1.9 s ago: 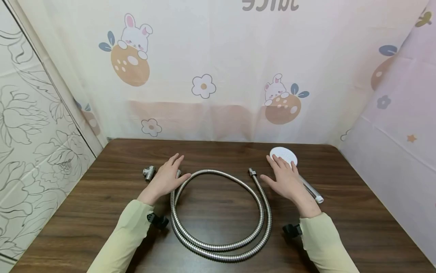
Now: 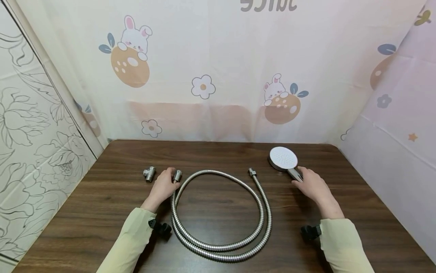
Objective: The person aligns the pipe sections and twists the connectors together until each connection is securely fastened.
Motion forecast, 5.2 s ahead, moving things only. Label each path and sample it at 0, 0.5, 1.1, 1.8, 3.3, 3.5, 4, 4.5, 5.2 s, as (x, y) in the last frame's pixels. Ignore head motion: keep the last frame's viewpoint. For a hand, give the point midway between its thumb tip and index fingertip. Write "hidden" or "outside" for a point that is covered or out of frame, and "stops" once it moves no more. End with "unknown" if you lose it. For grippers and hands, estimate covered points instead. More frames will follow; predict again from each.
chrome handheld shower head with white face: (290, 167) (290, 167) (290, 168) (288, 168) (274, 155) (271, 153) (263, 151) (259, 150) (250, 147)
left hand: (182, 177) (182, 174) (184, 173) (186, 172) (191, 168) (191, 167) (193, 168) (195, 166) (201, 166)
right hand: (303, 175) (307, 179) (305, 181) (294, 181) (277, 168) (274, 166) (267, 164) (262, 164) (252, 161)

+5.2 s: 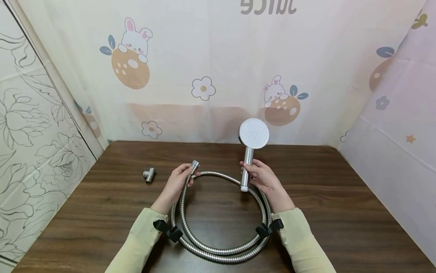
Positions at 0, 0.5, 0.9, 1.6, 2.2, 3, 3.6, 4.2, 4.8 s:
chrome handheld shower head with white face: (250, 148) (248, 144) (246, 142) (242, 138) (241, 136) (238, 132) (238, 130) stops
left hand: (201, 167) (205, 168) (208, 171) (209, 171) (212, 173) (212, 172) stops
right hand: (252, 163) (248, 159) (244, 158) (238, 154) (237, 151) (233, 146) (231, 142) stops

